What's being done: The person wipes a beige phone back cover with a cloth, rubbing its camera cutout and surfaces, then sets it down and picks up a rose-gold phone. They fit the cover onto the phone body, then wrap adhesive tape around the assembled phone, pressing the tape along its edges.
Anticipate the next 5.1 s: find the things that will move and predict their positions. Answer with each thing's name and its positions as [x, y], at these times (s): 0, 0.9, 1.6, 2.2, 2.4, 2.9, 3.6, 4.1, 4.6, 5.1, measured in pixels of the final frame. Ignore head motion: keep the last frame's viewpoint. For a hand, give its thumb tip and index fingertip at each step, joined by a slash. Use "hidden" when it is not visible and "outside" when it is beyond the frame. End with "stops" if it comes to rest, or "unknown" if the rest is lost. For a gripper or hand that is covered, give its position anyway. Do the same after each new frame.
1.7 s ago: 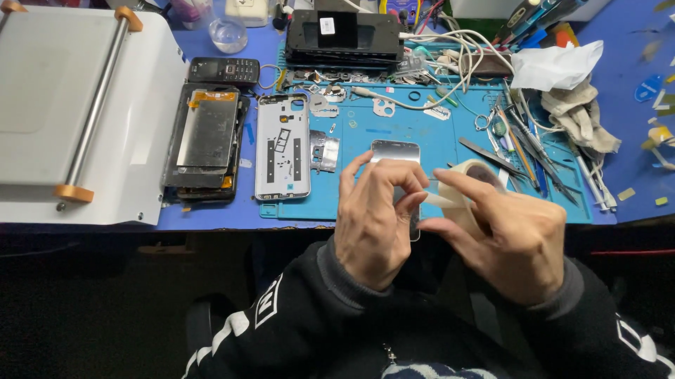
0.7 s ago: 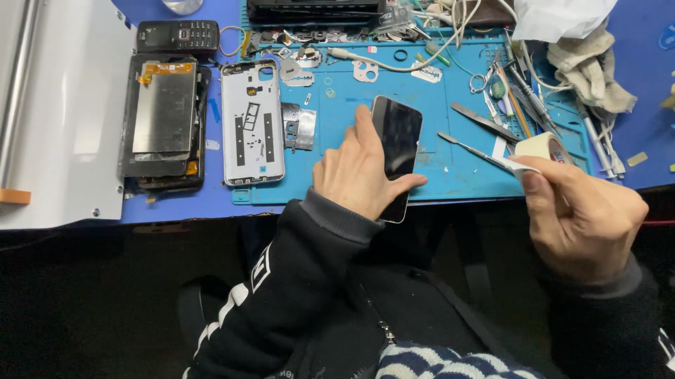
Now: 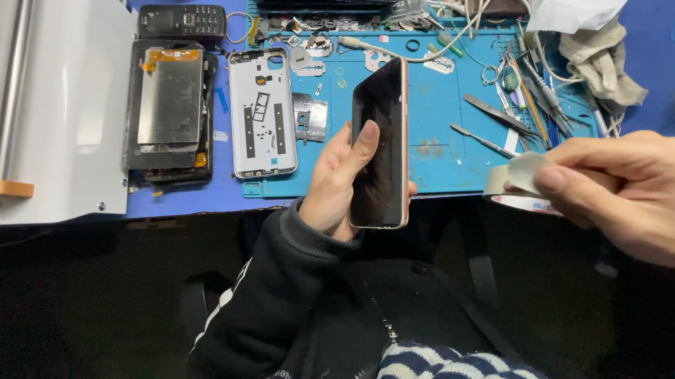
rose-gold smartphone: [381, 147] [393, 157] [401, 157] [404, 174] [412, 174] [429, 158] [428, 160] [404, 160] [396, 157] [393, 161]
roll of masking tape: [524, 189] [463, 172] [478, 178] [496, 184] [499, 185] [480, 170] [483, 191] [502, 152] [486, 153] [487, 155]
left hand: [364, 124]/[389, 129] [412, 164]/[377, 121] [410, 166]/[374, 121] [406, 180]/[387, 123] [412, 182]/[399, 97] [421, 168]/[419, 117] [438, 202]/[434, 110] [414, 189]/[431, 131] [417, 166]/[432, 130] [412, 174]/[417, 118]
right hand: [546, 169]/[528, 177] [420, 174]/[430, 178] [432, 184]/[448, 173] [465, 196]/[462, 202] [472, 203]/[462, 200] [451, 203]/[439, 179] [460, 217]/[446, 192] [463, 174]/[452, 160] [444, 168]/[442, 147] [447, 170]/[445, 153]

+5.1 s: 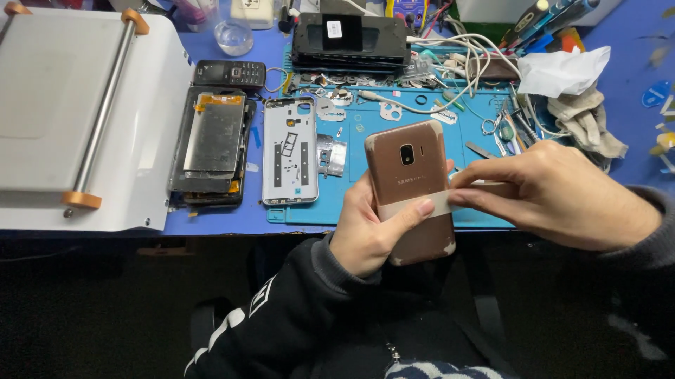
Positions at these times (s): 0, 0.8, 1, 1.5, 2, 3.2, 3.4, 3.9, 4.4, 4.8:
rose-gold smartphone: [410, 193] [430, 194] [432, 193] [414, 195] [414, 202] [394, 206] [395, 213] [373, 166] [393, 190] [400, 196]
roll of masking tape: [493, 192] [486, 213] [479, 218] [513, 196] [499, 179] [472, 210] [473, 223] [520, 170] [469, 182] [459, 188]
left hand: [428, 204]/[432, 157] [445, 232]/[423, 150] [446, 244]/[432, 151] [431, 238]/[424, 148] [418, 244]/[432, 180] [438, 224]/[425, 172] [442, 237]/[429, 202] [374, 155]/[382, 150] [416, 184]/[410, 165] [415, 181]/[409, 163]
right hand: [457, 204]/[455, 188] [458, 227]/[450, 209] [463, 248]/[446, 225] [487, 228]/[474, 207] [478, 200]/[472, 194] [452, 221]/[443, 209] [448, 227]/[445, 226] [477, 171]/[524, 132] [440, 190]/[453, 146] [429, 195]/[438, 154]

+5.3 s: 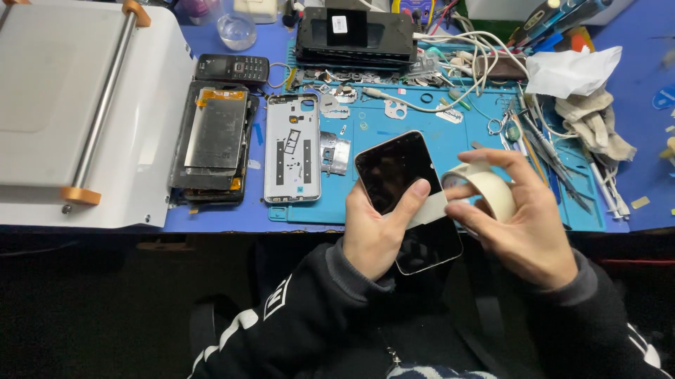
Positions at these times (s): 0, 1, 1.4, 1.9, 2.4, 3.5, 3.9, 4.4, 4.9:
rose-gold smartphone: [408, 201] [408, 208] [408, 208] [408, 208] [410, 220] [425, 231] stops
roll of masking tape: [480, 194] [473, 200] [478, 216] [526, 202] [517, 194] [492, 195] stops
left hand: [423, 186]/[418, 172] [429, 198]/[436, 168] [435, 212]/[436, 204] [429, 206]/[433, 198] [423, 201]/[395, 145] [446, 191]/[423, 190] [444, 189]/[421, 188] stops
right hand: [457, 202]/[472, 154] [457, 225]/[466, 149] [437, 262]/[424, 185] [473, 219]/[476, 196] [522, 169]/[513, 181] [450, 193]/[462, 204] [451, 192]/[464, 201] [449, 192]/[461, 201] [449, 194]/[463, 206]

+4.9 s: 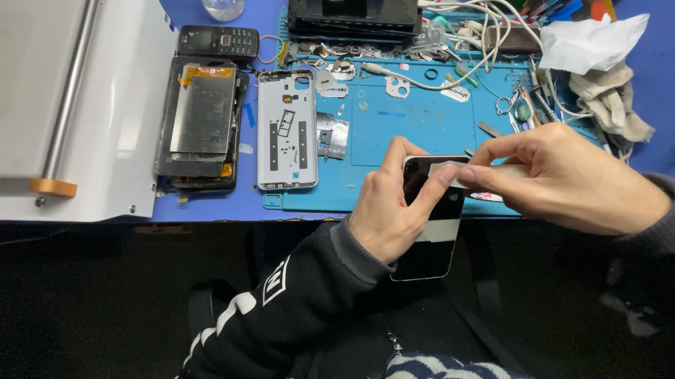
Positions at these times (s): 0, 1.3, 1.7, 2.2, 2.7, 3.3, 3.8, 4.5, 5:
rose-gold smartphone: [430, 217] [432, 214] [441, 207] [438, 243] [435, 226] [423, 239] [450, 193] [446, 213] [439, 220]
roll of masking tape: [502, 180] [504, 178] [525, 178] [554, 178] [529, 168] [510, 187] [533, 163] [524, 186] [548, 157]
left hand: [452, 170]/[427, 166] [440, 164]/[419, 162] [443, 169]/[420, 163] [435, 176]/[423, 183] [413, 151]/[425, 160] [426, 148]/[434, 170] [469, 182]/[450, 119] [462, 195]/[465, 141] [437, 187]/[455, 140]
right hand: [459, 177]/[473, 191] [464, 178]/[468, 183] [480, 175]/[483, 159] [503, 181]/[493, 176] [497, 170]/[484, 168] [475, 189]/[464, 185] [496, 157]/[488, 160] [490, 199]/[473, 171] [498, 177]/[488, 155]

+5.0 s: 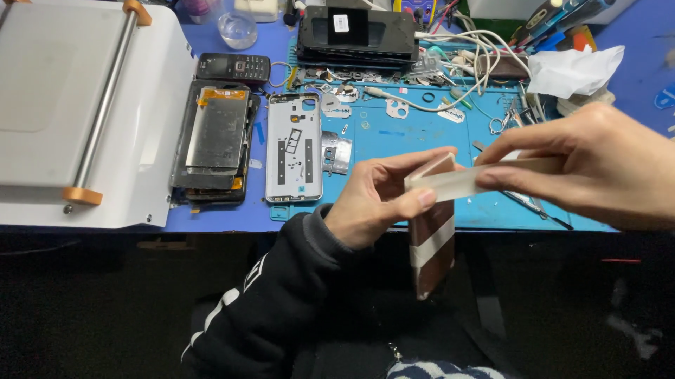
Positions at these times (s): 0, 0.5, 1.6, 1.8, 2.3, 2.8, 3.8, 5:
rose-gold smartphone: [431, 225] [428, 223] [427, 218] [428, 227] [421, 236] [414, 223] [414, 236] [420, 231]
roll of masking tape: [533, 166] [527, 148] [511, 154] [512, 155] [509, 170] [477, 171] [491, 162] [502, 168]
left hand: [430, 195]/[447, 152] [413, 184]/[443, 148] [434, 164]/[452, 155] [418, 162]/[446, 166] [438, 187]/[447, 177] [420, 152]/[428, 150] [411, 140]/[419, 146] [445, 168]/[432, 167]
right hand: [488, 186]/[477, 166] [483, 167]/[488, 165] [463, 166]/[473, 153] [468, 164]/[474, 159] [466, 175]/[468, 179] [451, 156]/[442, 164] [453, 160]/[450, 159] [467, 186]/[461, 180]

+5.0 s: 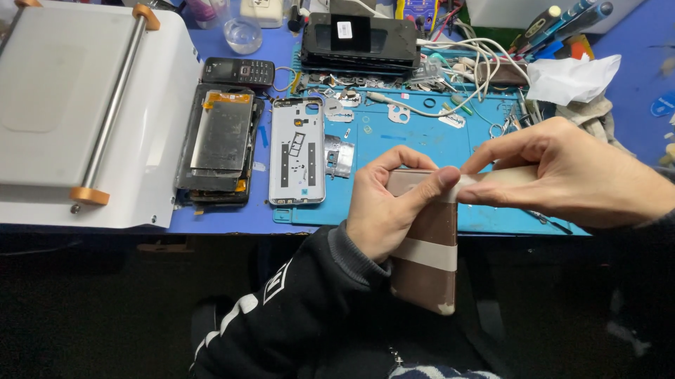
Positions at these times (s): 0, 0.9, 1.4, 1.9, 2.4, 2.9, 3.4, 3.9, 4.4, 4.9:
rose-gold smartphone: [425, 240] [422, 232] [421, 225] [423, 237] [422, 239] [421, 237] [416, 249] [416, 254] [429, 252] [435, 181]
roll of masking tape: [506, 179] [508, 181] [505, 178] [501, 182] [501, 183] [503, 173] [510, 167] [497, 178] [492, 188] [502, 168]
left hand: [450, 178]/[437, 177] [456, 188]/[426, 170] [456, 184]/[424, 166] [453, 182]/[426, 167] [453, 181]/[426, 170] [442, 168]/[427, 167] [430, 160]/[430, 173] [415, 165]/[421, 170] [423, 178]/[433, 154] [470, 191]/[438, 104]
right hand: [472, 197]/[466, 190] [464, 202]/[470, 199] [465, 199]/[469, 190] [464, 199]/[466, 179] [463, 200]/[468, 172] [467, 189]/[474, 160] [470, 190]/[465, 165] [465, 188]/[449, 176] [455, 203]/[452, 196] [466, 179]/[463, 168]

